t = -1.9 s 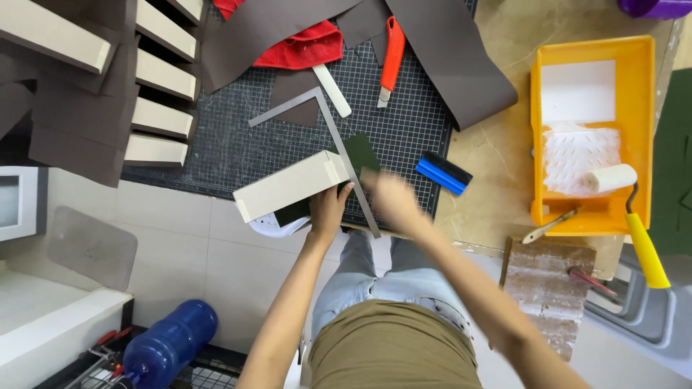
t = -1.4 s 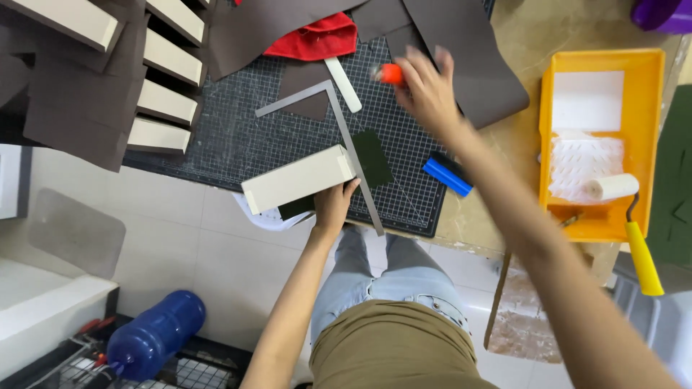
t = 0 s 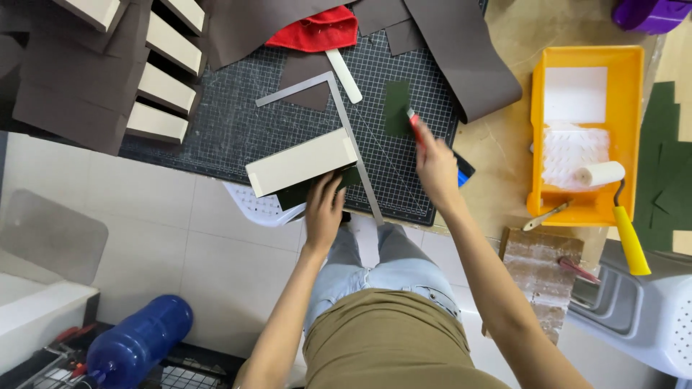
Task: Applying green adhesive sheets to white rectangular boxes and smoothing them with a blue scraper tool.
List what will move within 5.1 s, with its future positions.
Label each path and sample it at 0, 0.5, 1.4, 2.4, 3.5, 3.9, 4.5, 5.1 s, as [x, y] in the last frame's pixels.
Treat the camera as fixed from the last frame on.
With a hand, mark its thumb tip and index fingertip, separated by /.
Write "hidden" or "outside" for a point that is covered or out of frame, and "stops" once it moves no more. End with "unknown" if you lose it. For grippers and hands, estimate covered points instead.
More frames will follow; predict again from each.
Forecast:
white box partly covered in green: [301, 163] [294, 147] [298, 183] outside [534, 340] [541, 351] [531, 338] [535, 338]
metal L-shaped ruler: [347, 124] [353, 128] [378, 130] stops
small green offcut: [397, 108] [407, 90] [407, 90] [407, 90] hidden hidden hidden hidden
blue scraper with black edge: [463, 171] [463, 171] [462, 164] outside [552, 369] [554, 382] [595, 375] [531, 342]
left hand: [343, 189]/[340, 178] [274, 171]/[230, 168] [286, 201]/[282, 175] [470, 381]/[478, 378] [491, 344]/[493, 323] [495, 337]/[497, 318] [494, 326]/[487, 318] [492, 327]/[488, 326]
right hand: [416, 150]/[416, 123] [351, 210]/[368, 176] [452, 171]/[467, 161] outside [548, 353]/[535, 346] [552, 367]/[540, 361] [573, 349]/[580, 329] [491, 321]/[484, 314]

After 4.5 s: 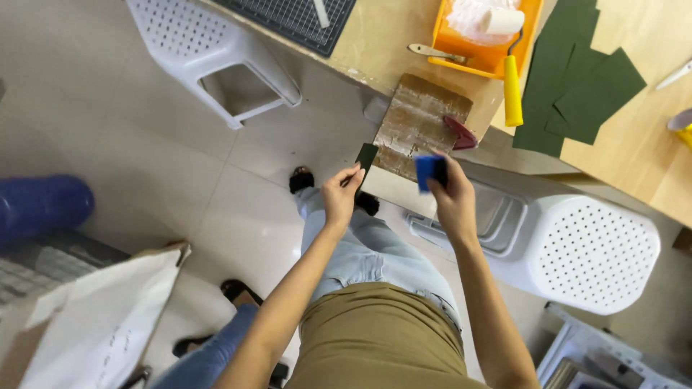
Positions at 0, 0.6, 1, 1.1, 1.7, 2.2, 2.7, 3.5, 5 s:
blue scraper with black edge: [430, 173] [390, 159] [389, 153] [390, 153] [396, 139] [359, 163] [355, 166] [356, 182] [426, 127]
paint roller with yellow handle: [510, 61] [510, 61] [510, 61] [510, 61] [510, 61] [510, 61] [510, 61] [510, 61] [557, 52]
left hand: [364, 168]/[360, 162] [360, 166]/[359, 169] [354, 180]/[352, 188] [354, 182]/[350, 192] [367, 188]/[355, 172] [364, 188]/[353, 168] [364, 187]/[355, 166] [366, 188]/[360, 172] [371, 189]/[363, 162]
right hand: [427, 178]/[436, 151] [362, 162]/[358, 156] [363, 162]/[360, 153] [363, 161]/[359, 153] [369, 142]/[365, 137] [366, 162]/[353, 150] [360, 165]/[351, 163] [356, 179]/[353, 180] [502, 80]/[543, 40]

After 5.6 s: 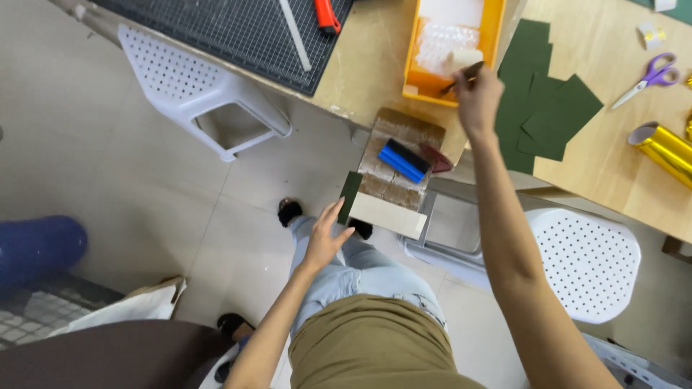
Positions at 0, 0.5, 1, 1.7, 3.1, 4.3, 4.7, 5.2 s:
paint roller with yellow handle: [466, 59] [466, 59] [481, 98] [470, 215] [317, 235] [338, 231] [342, 244] [350, 239]
small wooden brush: [463, 78] [473, 106] [457, 108] stops
left hand: [354, 230]/[344, 201] [354, 225]/[344, 199] [351, 227]/[343, 199] [341, 219]/[344, 205] [327, 230]/[340, 206] stops
right hand: [455, 76]/[458, 77] [474, 101]/[475, 102] [482, 106]/[490, 88] [517, 133]/[516, 127] [333, 257]/[343, 241] [338, 249]/[347, 231] [335, 261]/[344, 245] [338, 256]/[347, 241]

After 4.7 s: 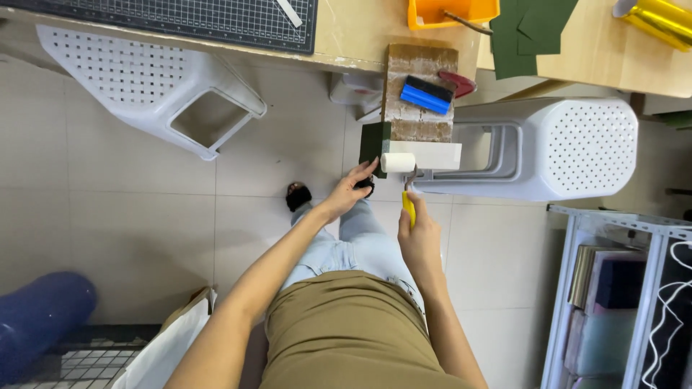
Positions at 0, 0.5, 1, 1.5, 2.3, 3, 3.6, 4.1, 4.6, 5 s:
white box partly covered in green: [424, 156] [423, 154] [418, 155] [421, 152] [409, 157] [405, 157] [413, 159] [432, 157] stops
paint roller with yellow handle: [407, 194] [406, 188] [459, 146] outside stops
left hand: [371, 190]/[378, 161] [371, 189]/[378, 162] [369, 190]/[378, 160] [374, 160]/[378, 153] [387, 136]/[377, 136] [386, 160]/[374, 148] [346, 43]/[349, 45] outside outside outside
right hand: [404, 213]/[406, 196] [403, 208]/[406, 191] [465, 167]/[469, 144] outside [385, 127]/[400, 120] [386, 127]/[400, 119] [385, 125]/[399, 119] [467, 138]/[467, 135] [453, 186]/[458, 181] [476, 153]/[479, 149]

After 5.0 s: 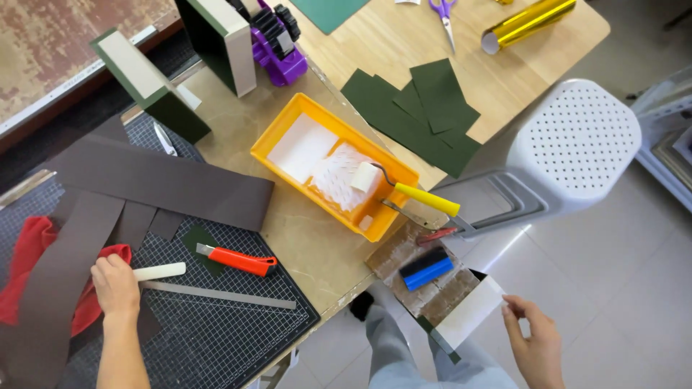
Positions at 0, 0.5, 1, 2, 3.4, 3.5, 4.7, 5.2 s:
green rectangular sheet: [440, 95] [440, 95] [443, 92] [481, 303] [474, 311] [473, 311] [472, 318] [472, 318]
red cloth: [95, 292] [120, 282] [120, 282] hidden hidden hidden hidden hidden
left hand: [111, 266]/[115, 263] [115, 299]/[107, 277] outside [463, 349]/[460, 352] [460, 367]/[446, 368] [454, 364]/[444, 363] stops
right hand: [507, 312]/[506, 300] [481, 178]/[483, 171] [461, 104]/[477, 92] [499, 263]/[494, 250] [490, 264]/[491, 257] [487, 266]/[488, 259] [484, 280]/[481, 262] [427, 333]/[426, 319]

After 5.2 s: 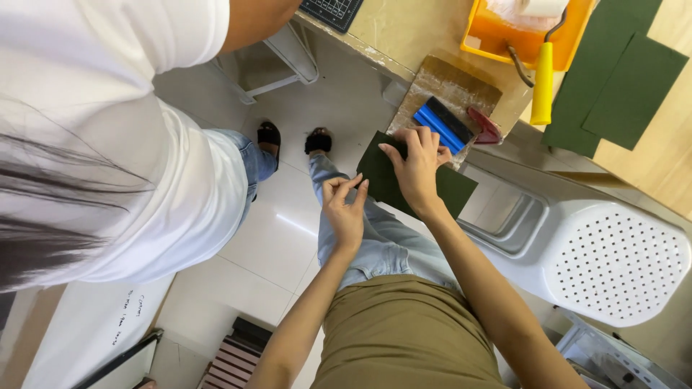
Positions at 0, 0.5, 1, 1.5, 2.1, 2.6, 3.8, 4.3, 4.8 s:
right hand: [381, 146]/[396, 138] [383, 148]/[395, 141] [390, 145]/[399, 142] [391, 145]/[400, 143] [390, 144]/[399, 144] [390, 144]/[399, 144] [390, 145]/[399, 146] [390, 144]/[399, 145] [374, 167]/[383, 155]

